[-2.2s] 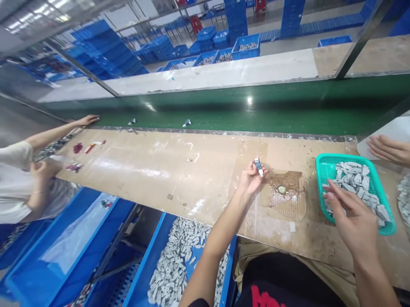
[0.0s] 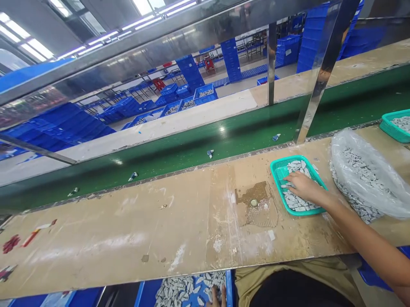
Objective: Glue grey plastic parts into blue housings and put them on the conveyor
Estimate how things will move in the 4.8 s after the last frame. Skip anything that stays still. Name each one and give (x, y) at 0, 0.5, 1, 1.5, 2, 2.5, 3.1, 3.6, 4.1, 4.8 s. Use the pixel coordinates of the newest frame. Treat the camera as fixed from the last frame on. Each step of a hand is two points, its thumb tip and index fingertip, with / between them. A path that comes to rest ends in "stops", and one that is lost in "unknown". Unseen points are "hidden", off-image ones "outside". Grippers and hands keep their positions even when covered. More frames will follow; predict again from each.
blue plastic housing: (276, 137) (276, 137) (276, 137) (276, 137) (256, 139) (247, 170) (208, 189) (212, 189) (211, 189) (202, 195)
small grey plastic part: hidden (285, 173) (297, 161) (329, 151) (306, 158) (273, 189) (249, 198) (250, 201) (248, 198) (254, 184)
right hand: (288, 186)/(283, 182) (285, 173)/(284, 175) (297, 161)/(296, 163) (328, 151)/(327, 146) (305, 159)/(305, 155) (277, 190)/(273, 186) (255, 201)/(250, 201) (255, 203)/(250, 203) (256, 201)/(249, 200) (262, 189)/(254, 184)

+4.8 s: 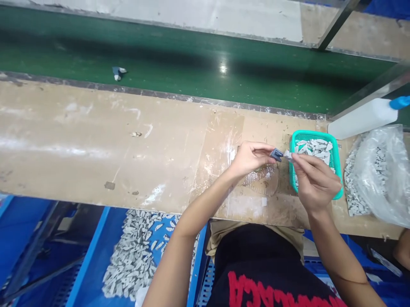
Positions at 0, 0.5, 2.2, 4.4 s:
blue plastic housing: (276, 154) (282, 156) (254, 87) (185, 66)
small grey plastic part: (287, 154) (282, 154) hidden (189, 65)
left hand: (278, 163)/(277, 153) (279, 163)/(280, 156) (246, 88)/(238, 78) (284, 194)/(275, 192)
right hand: (294, 163)/(291, 154) (295, 164)/(282, 154) (355, 180)/(346, 165) (337, 150)/(336, 140)

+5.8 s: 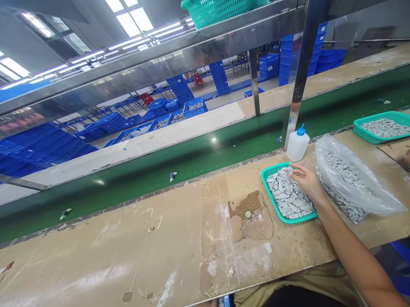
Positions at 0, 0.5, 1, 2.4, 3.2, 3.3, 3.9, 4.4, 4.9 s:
blue plastic housing: (279, 140) (279, 140) (279, 140) (279, 140) (279, 140) (279, 140) (235, 158) (213, 168) (211, 197)
small grey plastic part: (290, 171) (287, 173) (290, 171) (258, 203) (260, 203) (259, 203) (257, 208) (253, 211) (259, 201)
right hand: (287, 174)/(288, 166) (285, 175)/(287, 169) (287, 173)/(291, 166) (249, 210)/(247, 209) (246, 215)/(245, 215) (246, 216)/(245, 215) (248, 213)/(241, 212) (250, 211)/(240, 206) (253, 206)/(247, 201)

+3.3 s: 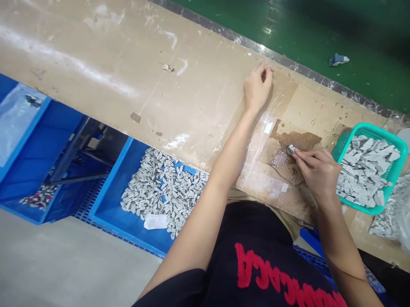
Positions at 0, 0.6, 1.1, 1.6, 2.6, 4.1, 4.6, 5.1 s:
blue plastic housing: (338, 60) (337, 55) (336, 49) (343, 97) (392, 145) (373, 31) outside outside
small grey plastic part: (291, 148) (309, 142) (314, 144) (349, 147) (351, 147) hidden outside outside
small grey plastic part: hidden hidden hidden hidden hidden hidden (384, 143) (315, 149)
left hand: (267, 59)/(271, 74) (333, 61)/(333, 32) (321, 70)/(324, 54) (311, 106)/(307, 96) (330, 156)/(329, 143) (315, 46)/(314, 39) (368, 91)/(373, 85) (302, 110)/(301, 105)
right hand: (295, 154)/(291, 151) (304, 154)/(299, 147) (307, 155)/(304, 141) (326, 156)/(330, 146) (337, 160)/(336, 148) (349, 146)/(346, 141) (387, 144)/(378, 136) (321, 155)/(315, 144)

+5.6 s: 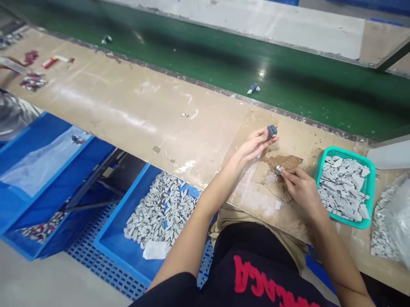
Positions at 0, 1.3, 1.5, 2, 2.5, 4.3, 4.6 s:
blue plastic housing: (272, 131) (312, 140) (331, 153) (327, 155) (352, 147) (332, 75) (332, 75)
small grey plastic part: (279, 169) (310, 158) (322, 158) (318, 159) (333, 146) (336, 76) (336, 76)
small grey plastic part: hidden hidden hidden hidden hidden (344, 168) (355, 167)
left hand: (272, 133)/(275, 129) (296, 155)/(289, 152) (302, 170)/(299, 164) (299, 171)/(300, 167) (297, 155)/(291, 156) unknown
right hand: (283, 175)/(278, 170) (305, 171)/(301, 163) (313, 172)/(309, 164) (307, 172)/(301, 164) (310, 166)/(309, 151) (345, 169)/(339, 165) (358, 169)/(352, 164)

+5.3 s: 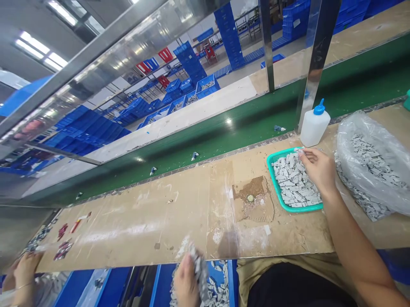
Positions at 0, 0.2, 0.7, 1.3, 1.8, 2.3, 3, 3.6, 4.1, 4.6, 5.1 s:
blue plastic housing: (279, 129) (279, 129) (279, 129) (279, 129) (279, 129) (279, 129) (279, 129) (211, 149) (210, 182) (224, 182) (243, 184)
small grey plastic part: (300, 153) (308, 149) (311, 153) (249, 192) (245, 198) (245, 198) (243, 196) (245, 192) (245, 192) (249, 183) (250, 181)
handful of grey plastic parts: (194, 263) (263, 188) (291, 171) hidden hidden hidden hidden hidden hidden hidden hidden
left hand: (191, 256)/(201, 260) (264, 177)/(265, 186) (306, 172)/(294, 158) (213, 169)/(216, 165) (217, 168)/(221, 164) (218, 166)/(221, 163) (224, 150)/(224, 148) (233, 148)/(230, 138) (230, 173)/(231, 172) (231, 173)/(242, 172) (250, 188)/(249, 181)
right hand: (298, 152)/(299, 151) (303, 149)/(309, 149) (302, 157)/(310, 152) (250, 193)/(248, 192) (248, 200)/(247, 197) (249, 201)/(246, 199) (250, 198)/(241, 196) (252, 195)/(243, 193) (249, 194)/(243, 193) (256, 188)/(250, 182) (257, 185)/(251, 181)

